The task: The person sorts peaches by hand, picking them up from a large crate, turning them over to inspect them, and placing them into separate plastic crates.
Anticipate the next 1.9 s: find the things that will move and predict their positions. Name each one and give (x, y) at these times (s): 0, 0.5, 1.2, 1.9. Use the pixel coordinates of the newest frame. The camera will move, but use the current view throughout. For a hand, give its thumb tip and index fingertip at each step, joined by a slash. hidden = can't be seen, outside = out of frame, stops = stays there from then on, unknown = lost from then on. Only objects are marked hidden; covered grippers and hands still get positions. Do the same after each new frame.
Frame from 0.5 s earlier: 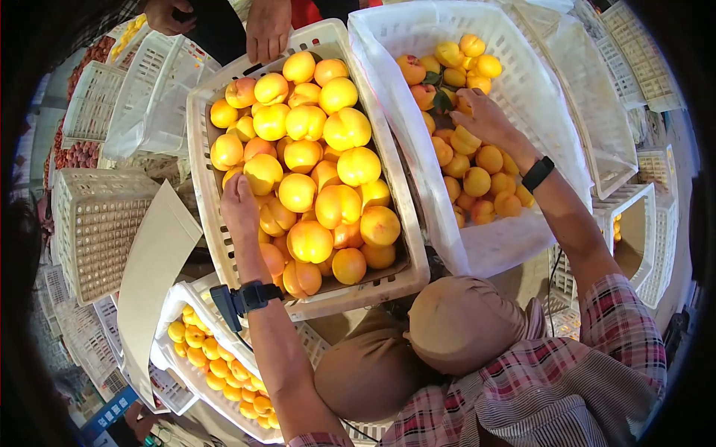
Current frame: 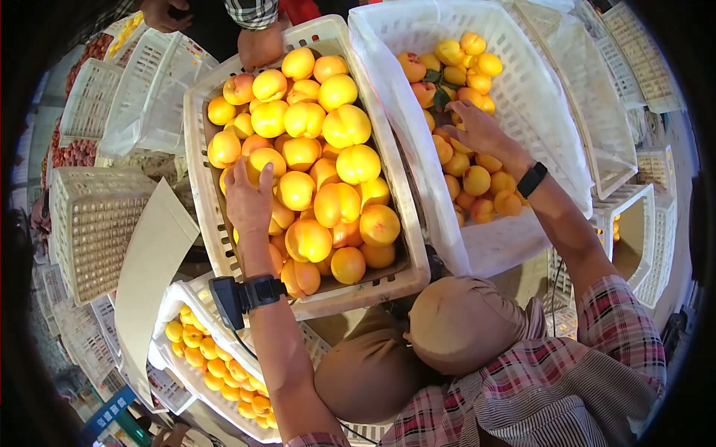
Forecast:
large beige crate of peaches: (304, 168) (300, 173) (300, 197) (311, 180)
white lined crate of yellow peaches: (225, 363) (225, 363) (240, 371) (231, 350)
left hand: (271, 167)/(241, 158) (225, 254)/(206, 243) (306, 398)/(287, 397) (300, 394)/(284, 391)
right hand: (447, 129)/(450, 108) (370, 231)/(367, 223) (360, 312)/(348, 289) (348, 320)/(343, 303)

